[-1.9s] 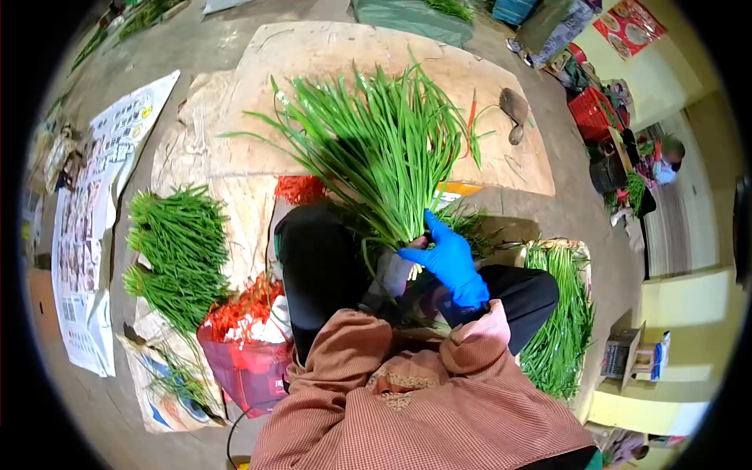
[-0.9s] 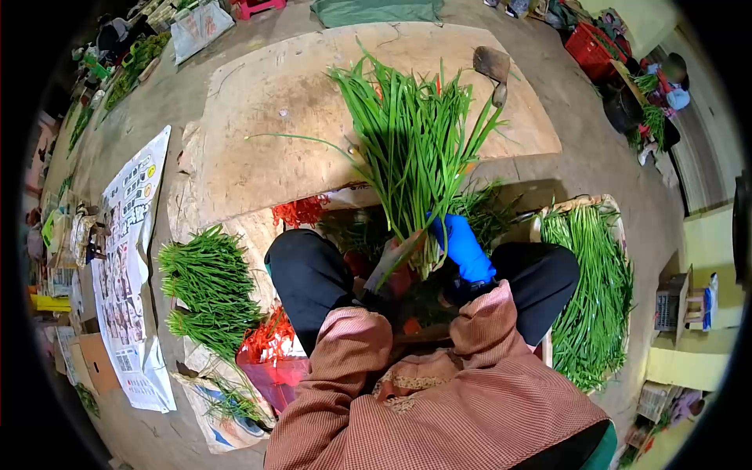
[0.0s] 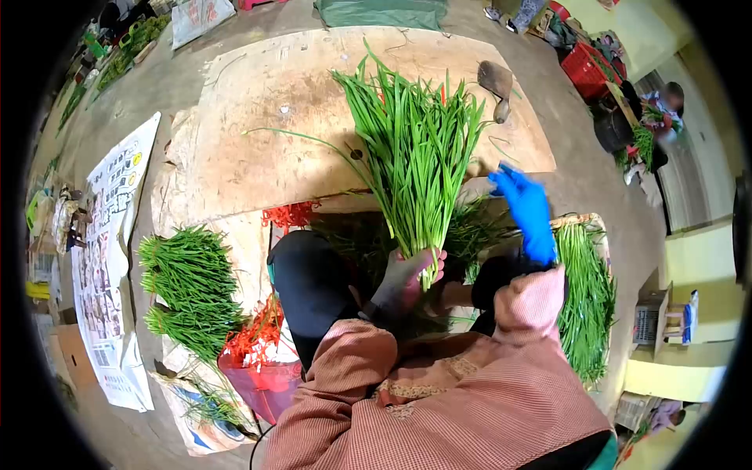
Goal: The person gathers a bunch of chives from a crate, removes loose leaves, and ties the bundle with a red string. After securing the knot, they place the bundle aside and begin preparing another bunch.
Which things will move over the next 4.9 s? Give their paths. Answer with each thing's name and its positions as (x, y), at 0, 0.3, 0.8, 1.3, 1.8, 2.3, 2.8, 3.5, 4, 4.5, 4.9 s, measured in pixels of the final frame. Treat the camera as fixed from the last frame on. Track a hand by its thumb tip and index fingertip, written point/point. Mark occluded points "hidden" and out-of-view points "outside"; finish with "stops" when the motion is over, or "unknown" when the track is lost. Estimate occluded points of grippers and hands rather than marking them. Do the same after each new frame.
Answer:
bunch of green chives: (416, 164) (415, 159) (409, 167) (402, 152) (407, 145) (385, 162) (381, 167) (417, 159) (420, 163) (415, 163) (411, 168)
long single chive stalk: (329, 146) (324, 152) (316, 151) (314, 141) (381, 146) (191, 302) (183, 414) hidden hidden hidden hidden
left hand: (432, 249)/(436, 242) (438, 251)/(436, 237) (439, 252)/(440, 243) (445, 255)/(441, 239) (444, 252)/(443, 243) (440, 250)/(438, 242) (431, 251)/(428, 247) (438, 266)/(438, 252) (421, 243)/(420, 228) (422, 245)/(421, 230) (407, 237)/(423, 230)
right hand: (496, 174)/(502, 162) (430, 240)/(446, 209) (441, 231)/(455, 218) (399, 235)/(416, 224) (433, 191)/(440, 199) (198, 336)/(204, 339) (248, 333)/(247, 325) (423, 233)/(428, 223) (434, 227)/(433, 222) (419, 235)/(426, 222) (439, 223)/(433, 227)

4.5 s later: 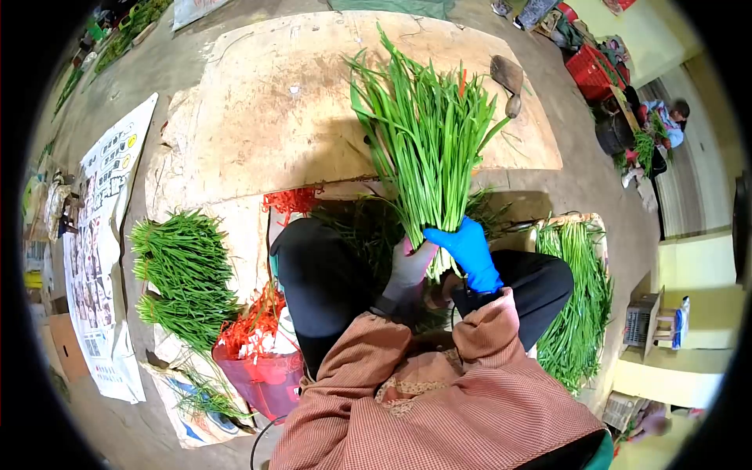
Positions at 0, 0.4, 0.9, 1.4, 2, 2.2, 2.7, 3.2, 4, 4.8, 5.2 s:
left hand: (434, 236)/(433, 221) (421, 228)/(436, 221) (442, 241)/(454, 241) (452, 245)/(456, 240) (447, 245)/(458, 238) (446, 245)/(460, 239) (446, 246)/(459, 243) (448, 250)/(457, 245) (443, 248)/(464, 237) (444, 251)/(458, 240) (444, 246)/(466, 239)
right hand: (432, 226)/(438, 213) (451, 215)/(444, 218) (454, 215)/(459, 235) (461, 220)/(465, 233) (467, 228)/(462, 238) (471, 230)/(465, 236) (476, 228)/(471, 234) (458, 238)/(466, 240) (480, 259)/(481, 269) (472, 265)/(472, 273) (460, 286)/(455, 291)

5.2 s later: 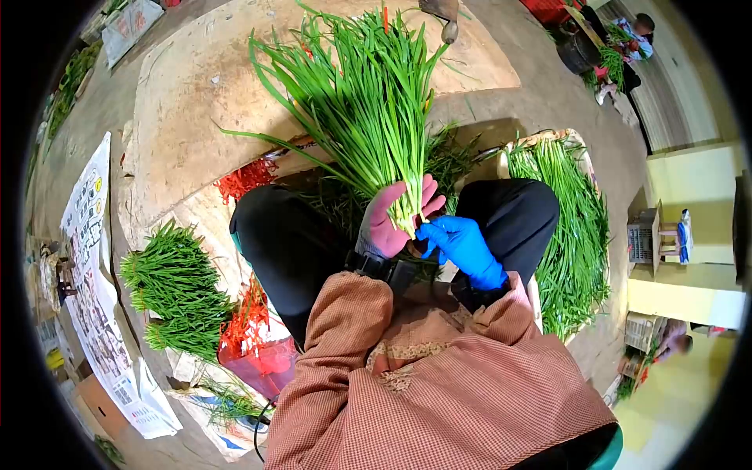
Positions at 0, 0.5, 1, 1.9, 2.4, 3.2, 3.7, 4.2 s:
left hand: (394, 187)/(417, 175) (384, 177)/(420, 164) (381, 171)/(414, 158) (393, 176)/(420, 168) (389, 175)/(414, 166) (375, 163)/(420, 160) (365, 185)/(401, 160) (371, 164)/(415, 157)
right hand: (425, 227)/(422, 234) (428, 229)/(433, 244) (432, 226)/(439, 237) (434, 209)/(441, 222) (404, 196)/(401, 181) (423, 262)/(438, 259) (402, 213)/(411, 208) (569, 165)/(565, 172)

